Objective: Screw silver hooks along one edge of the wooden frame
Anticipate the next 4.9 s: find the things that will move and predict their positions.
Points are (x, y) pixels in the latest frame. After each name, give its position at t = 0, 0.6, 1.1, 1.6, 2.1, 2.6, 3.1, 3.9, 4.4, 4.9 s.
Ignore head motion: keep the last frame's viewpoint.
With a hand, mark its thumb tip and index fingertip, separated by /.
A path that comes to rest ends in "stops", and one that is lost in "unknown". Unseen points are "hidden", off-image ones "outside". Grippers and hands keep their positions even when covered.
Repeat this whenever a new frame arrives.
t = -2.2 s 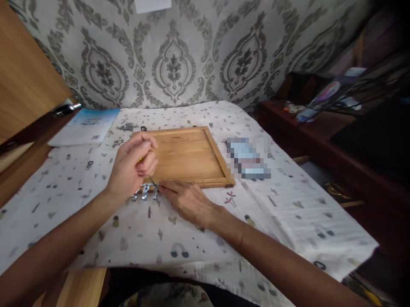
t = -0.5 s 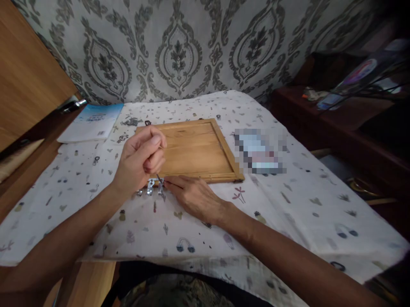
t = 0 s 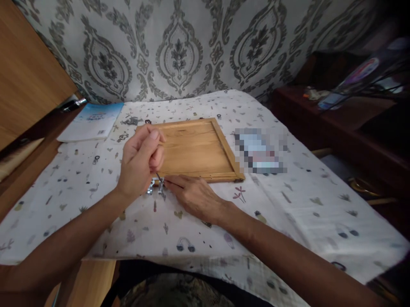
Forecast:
left hand: (163, 129)/(162, 144) (162, 127)/(163, 145) (160, 126)/(163, 143) (170, 128)/(167, 152) (171, 141)/(167, 164) (161, 127)/(163, 148) (170, 125)/(167, 150) (162, 120)/(160, 141) (173, 128)/(169, 155) (174, 131)/(174, 156)

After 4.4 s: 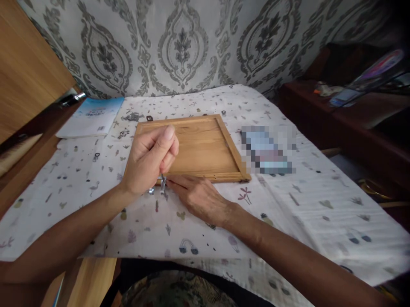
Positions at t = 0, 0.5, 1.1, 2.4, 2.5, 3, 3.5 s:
yellow-handled screwdriver: (161, 173) (160, 178) (122, 164) (100, 155) (100, 157) (110, 179) hidden
left hand: (178, 126)/(173, 155) (179, 129)/(178, 157) (125, 108)/(134, 138) (92, 152)/(92, 151) (96, 153)/(98, 154) (112, 183)/(120, 174) (115, 172)/(120, 169)

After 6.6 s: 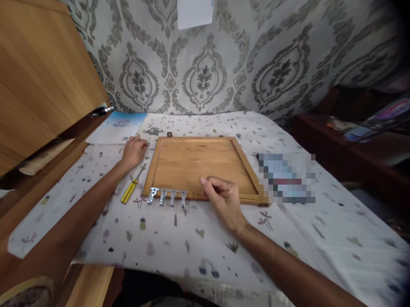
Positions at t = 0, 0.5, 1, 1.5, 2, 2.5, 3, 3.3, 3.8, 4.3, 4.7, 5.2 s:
small screw: hidden hidden hidden (172, 163) (190, 180) (191, 183) (192, 182) (193, 182) (193, 182) (193, 181) (197, 181) (200, 177)
left hand: (146, 146)/(147, 149) (146, 148)/(149, 149) (145, 148)/(147, 151) (170, 163)/(171, 163) (188, 179)/(188, 182) (192, 182)/(192, 183) (191, 184)/(190, 179) (191, 182)/(189, 184) (192, 182)/(192, 183) (189, 177)/(192, 179) (181, 165)/(184, 166) (153, 130)/(150, 127)
right hand: (199, 178)/(211, 200) (198, 175)/(201, 193) (198, 175)/(201, 193) (195, 181)/(193, 176) (192, 185)/(189, 180) (191, 187)/(193, 184) (191, 187)/(190, 181) (192, 186)/(190, 184) (191, 185)/(191, 184) (192, 184)/(192, 183) (191, 182)/(199, 181) (197, 178)/(201, 175)

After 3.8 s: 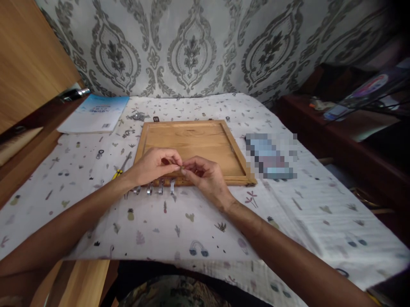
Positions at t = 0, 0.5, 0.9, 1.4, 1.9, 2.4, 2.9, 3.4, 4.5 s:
small screw: (182, 167) (181, 166) (186, 166) stops
left hand: (180, 167)/(180, 168) (177, 162)/(181, 164) (168, 150)/(172, 151) (138, 115)/(134, 111) (139, 118)/(134, 114) (136, 113)/(132, 110) (131, 109)/(129, 110) unknown
right hand: (180, 170)/(180, 169) (180, 169)/(181, 168) (179, 167)/(188, 166) (185, 162)/(190, 159) (185, 162)/(190, 160) (184, 163)/(189, 161) stops

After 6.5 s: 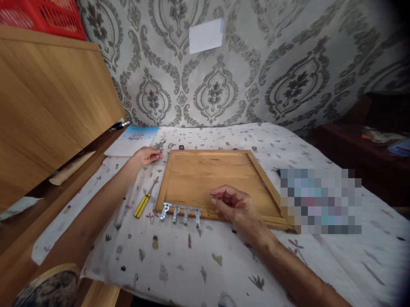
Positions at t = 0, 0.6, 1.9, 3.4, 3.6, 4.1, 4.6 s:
silver metal hook: (160, 155) (159, 155) (164, 151) hidden (184, 179) (207, 203) (211, 218)
small screw: (211, 197) (211, 197) (211, 197) (254, 174) (240, 182) hidden hidden
left hand: (158, 144)/(160, 146) (157, 144)/(159, 146) (166, 152)/(164, 152) unknown
right hand: (208, 198)/(211, 197) (208, 199)/(212, 197) (208, 199)/(212, 197) (250, 176)/(255, 173) (240, 186)/(243, 180) (212, 199)/(215, 209) (210, 208)/(216, 217)

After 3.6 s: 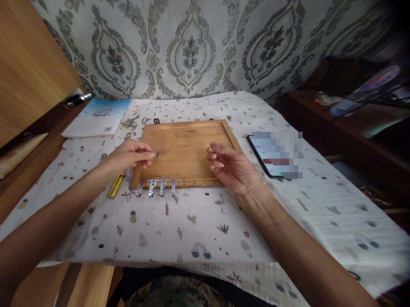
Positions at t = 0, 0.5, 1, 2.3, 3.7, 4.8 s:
silver metal hook: (160, 153) (181, 172) (185, 185) stops
left hand: (155, 155)/(152, 159) (179, 180)/(172, 188) (175, 172)/(175, 178) (179, 180)/(178, 186) (176, 175)/(178, 181) (178, 176)/(178, 182)
right hand: (212, 151)/(215, 145) (186, 167)/(189, 177) (184, 176)/(191, 183) (187, 179)/(188, 183) (188, 180)/(187, 185) (190, 181)/(191, 187)

